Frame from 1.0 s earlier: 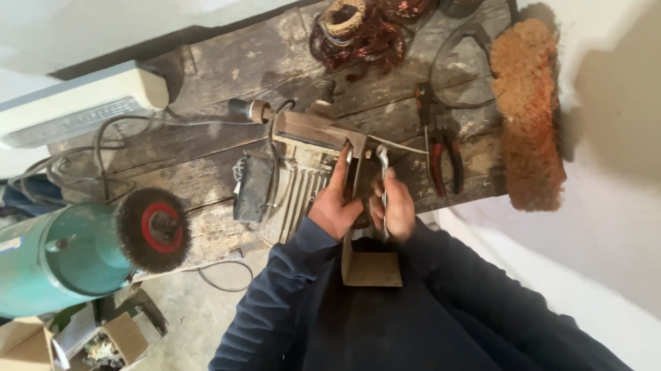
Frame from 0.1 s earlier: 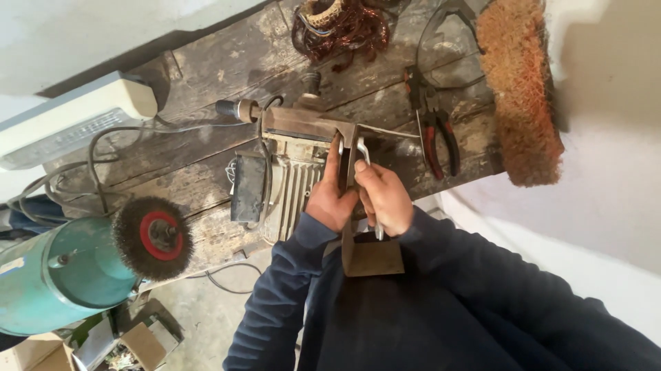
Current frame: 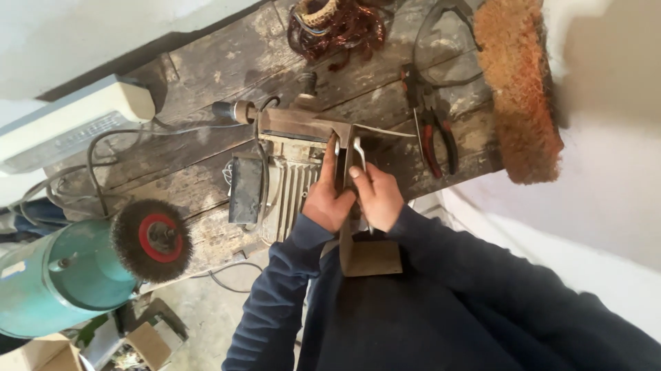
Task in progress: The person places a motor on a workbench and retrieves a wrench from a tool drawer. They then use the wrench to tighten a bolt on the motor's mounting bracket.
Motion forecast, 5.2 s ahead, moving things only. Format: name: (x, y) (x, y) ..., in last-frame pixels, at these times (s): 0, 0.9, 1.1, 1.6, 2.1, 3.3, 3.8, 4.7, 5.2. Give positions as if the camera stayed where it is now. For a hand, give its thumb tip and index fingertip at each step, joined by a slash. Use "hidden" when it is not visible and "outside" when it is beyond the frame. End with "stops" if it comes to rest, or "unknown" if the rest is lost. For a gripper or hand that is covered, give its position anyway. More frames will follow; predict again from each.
silver wrench: (365, 184) (374, 181) (375, 189) (376, 180) (368, 177) (367, 149) (383, 150) (376, 186) (369, 149)
right hand: (357, 169)/(350, 181) (379, 158)/(368, 181) (373, 155)/(371, 184) (375, 144)/(372, 173) (371, 143)/(364, 169) (363, 151)/(365, 144) (386, 149)/(363, 146) (377, 145)/(372, 161) (369, 146)/(364, 142)

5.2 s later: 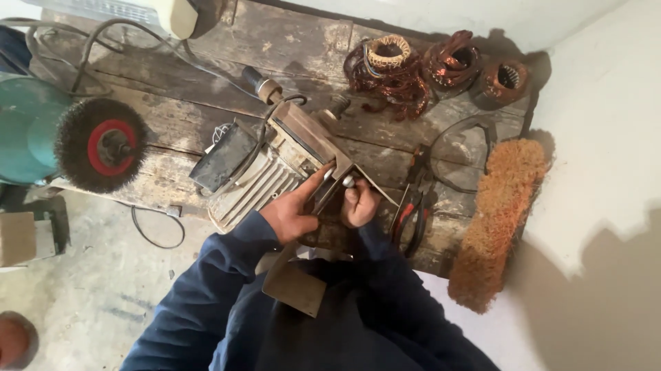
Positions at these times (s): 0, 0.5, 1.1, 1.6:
silver wrench: (349, 190) (339, 222) (337, 225) (332, 227)
left hand: (309, 223)/(325, 165) (318, 216)/(333, 161) stops
right hand: (351, 187)/(349, 181) (366, 193)/(348, 208) (361, 191)/(352, 205) (361, 193)/(347, 214)

